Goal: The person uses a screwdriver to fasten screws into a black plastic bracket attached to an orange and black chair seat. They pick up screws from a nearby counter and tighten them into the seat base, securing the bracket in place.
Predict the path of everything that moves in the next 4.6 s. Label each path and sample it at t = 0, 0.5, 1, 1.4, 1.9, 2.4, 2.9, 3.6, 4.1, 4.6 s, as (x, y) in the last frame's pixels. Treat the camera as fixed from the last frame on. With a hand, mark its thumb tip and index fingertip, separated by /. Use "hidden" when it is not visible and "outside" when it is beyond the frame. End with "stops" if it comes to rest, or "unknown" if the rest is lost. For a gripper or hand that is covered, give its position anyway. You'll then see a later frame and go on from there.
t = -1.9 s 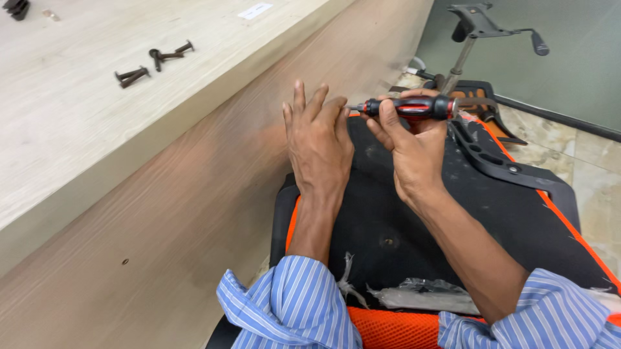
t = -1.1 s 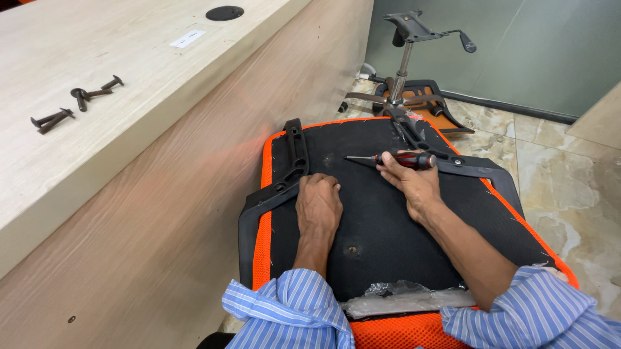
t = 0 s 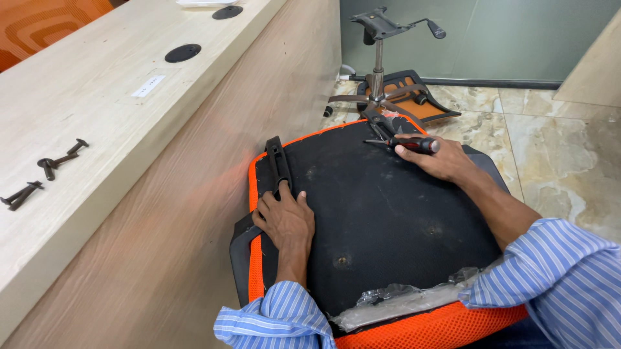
red and black screwdriver: (406, 143) (416, 147) (441, 132) (464, 129) (490, 142) (482, 151) (471, 152) (424, 149) (414, 156) (415, 157)
orange and black chair seat with armrests: (378, 221) (385, 224) (398, 215) (408, 208) (426, 217) (429, 218) (427, 220) (394, 216) (391, 217) (390, 219)
left hand: (304, 194)/(283, 182) (303, 198)/(288, 186) (312, 195)/(299, 178) (323, 187)/(309, 168) (352, 183)/(333, 167) (352, 177)/(340, 166) (352, 181)/(340, 170) (319, 191)/(303, 186) (314, 194)/(298, 186) (314, 193)/(301, 186)
right hand: (398, 152)/(401, 141) (405, 155)/(406, 142) (428, 140)/(427, 128) (449, 135)/(449, 123) (474, 146)/(477, 132) (467, 158)/(471, 140) (457, 161)/(459, 143) (414, 161)/(414, 141) (403, 166)/(405, 148) (404, 166)/(405, 146)

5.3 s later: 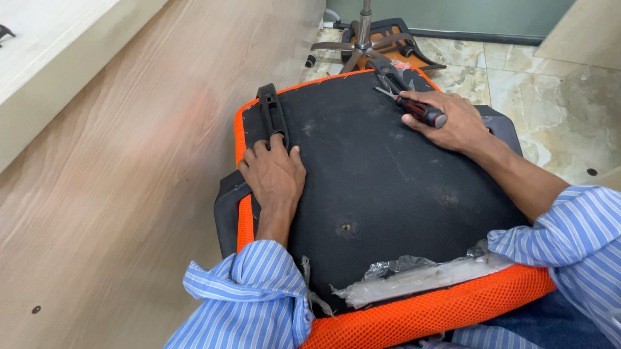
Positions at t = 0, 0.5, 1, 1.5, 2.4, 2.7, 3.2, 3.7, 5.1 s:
red and black screwdriver: (414, 108) (415, 108) (425, 97) (421, 101) (419, 95) (426, 91) (418, 96) (406, 105) (366, 126)
orange and black chair seat with armrests: (376, 176) (375, 183) (375, 184) (371, 189) (367, 190) (369, 189) (361, 190) (357, 193) (369, 211)
left hand: (296, 149)/(278, 138) (293, 154)/(275, 139) (285, 153)/(267, 134) (283, 156)/(264, 134) (280, 155)/(261, 134) (280, 156)/(260, 134) (275, 154)/(259, 134) (273, 159)/(254, 139) (284, 163)/(247, 151)
right hand: (402, 121)/(403, 97) (403, 122)/(403, 95) (410, 114)/(412, 79) (405, 118)/(408, 82) (404, 113)/(410, 75) (408, 107)/(415, 69) (403, 113)/(410, 76) (392, 122)/(396, 84) (360, 118)/(361, 115)

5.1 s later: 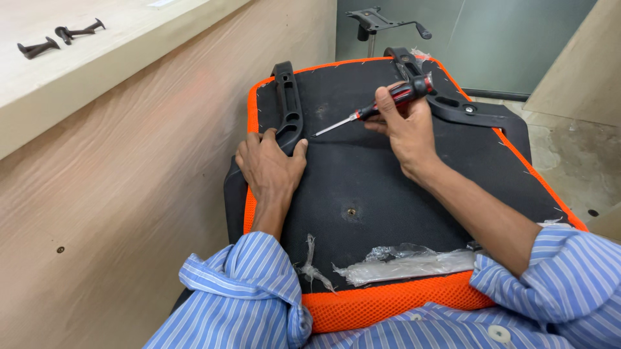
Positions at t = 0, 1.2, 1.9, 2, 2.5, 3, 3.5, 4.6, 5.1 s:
red and black screwdriver: (386, 103) (358, 140) (273, 80) (240, 64) (112, 62) (130, 62) (195, 47) (228, 64) (283, 63)
orange and black chair seat with armrests: (388, 171) (373, 170) (383, 158) stops
black screw: (41, 48) (41, 48) (41, 48) (41, 48) (47, 32) (52, 18) outside outside outside
left hand: (305, 144)/(271, 133) (294, 147)/(278, 129) (193, 86)/(182, 53) (146, 66)/(135, 23) (44, 34)/(35, 6) (77, 28)/(59, 21) outside (128, 8)/(130, 3) (129, 1)/outside
right hand: (382, 91)/(381, 96) (350, 139)/(342, 136) (279, 74)/(258, 65) (243, 66)/(230, 47) (121, 46)/(115, 55) (139, 37)/(124, 51) (229, 27)/(192, 44) (273, 39)/(219, 59) (315, 48)/(272, 67)

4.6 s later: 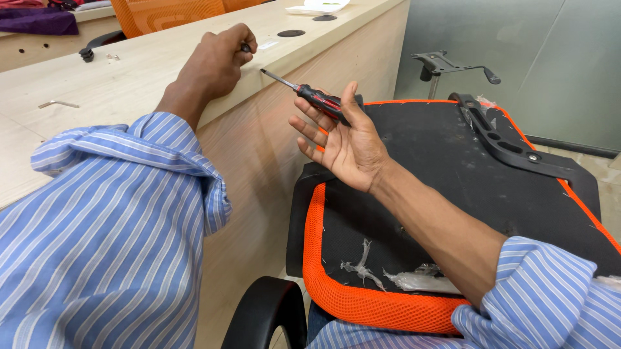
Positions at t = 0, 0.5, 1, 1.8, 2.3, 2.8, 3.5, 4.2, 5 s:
red and black screwdriver: (316, 99) (360, 101) (470, 131) (472, 149) (469, 153) (467, 153) (474, 148) (469, 148) (469, 154)
orange and black chair seat with armrests: (437, 189) (437, 189) (437, 189) (437, 189) (437, 189) (437, 189) (437, 189) (442, 198) (445, 199)
black screw: (245, 47) (245, 43) (378, 141) (386, 154) (382, 157) (381, 159) (386, 159) (373, 168) (376, 181)
left hand: (245, 53)/(246, 49) (247, 49)/(249, 46) (377, 147)/(377, 132) (385, 160)/(388, 148) (384, 161)/(389, 150) (383, 164)/(389, 152) (373, 177)/(370, 147) (359, 218)/(366, 196) (342, 196)/(343, 183)
right hand: (357, 83)/(308, 95) (390, 91)/(350, 103) (499, 123)/(480, 118) (476, 146)/(509, 140) (468, 151)/(499, 141) (458, 156)/(493, 140) (474, 146)/(505, 136) (477, 140)/(500, 133) (482, 145)/(500, 136)

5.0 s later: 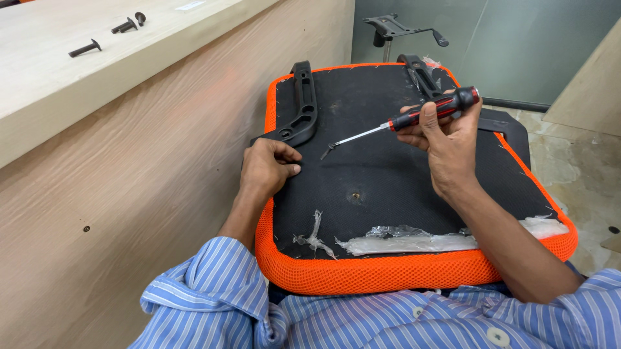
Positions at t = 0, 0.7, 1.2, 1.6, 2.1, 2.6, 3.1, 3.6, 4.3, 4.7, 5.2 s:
red and black screwdriver: (417, 115) (432, 118) (438, 119) (438, 118) (432, 119) (432, 120) (432, 121) (428, 123) (421, 122) (422, 122) (427, 121)
black screw: (328, 150) (354, 177) (358, 183) (358, 187) (354, 187) (355, 188) (355, 189) (354, 190) (351, 187) (351, 189) (356, 188)
right hand: (429, 104)/(446, 95) (447, 98)/(461, 78) (455, 98)/(464, 77) (457, 98)/(464, 77) (450, 100)/(458, 73) (449, 99)/(458, 73) (450, 101)/(458, 75) (445, 102)/(455, 75) (432, 108)/(446, 77) (436, 106)/(450, 74) (440, 107)/(455, 73)

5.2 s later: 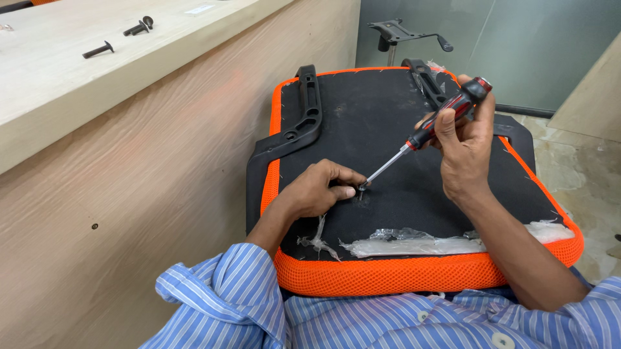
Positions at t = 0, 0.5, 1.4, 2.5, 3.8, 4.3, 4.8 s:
red and black screwdriver: (433, 126) (398, 108) (391, 112) (380, 118) (390, 113) (389, 105) (399, 114)
left hand: (356, 194)/(367, 182) (365, 196)/(365, 184) (368, 190)/(366, 180) (365, 197)/(367, 188) stops
right hand: (445, 112)/(461, 79) (392, 113)/(409, 62) (374, 151)/(371, 127) (365, 159)/(371, 135) (370, 137)/(383, 112) (374, 130)/(378, 106) (384, 143)/(380, 113)

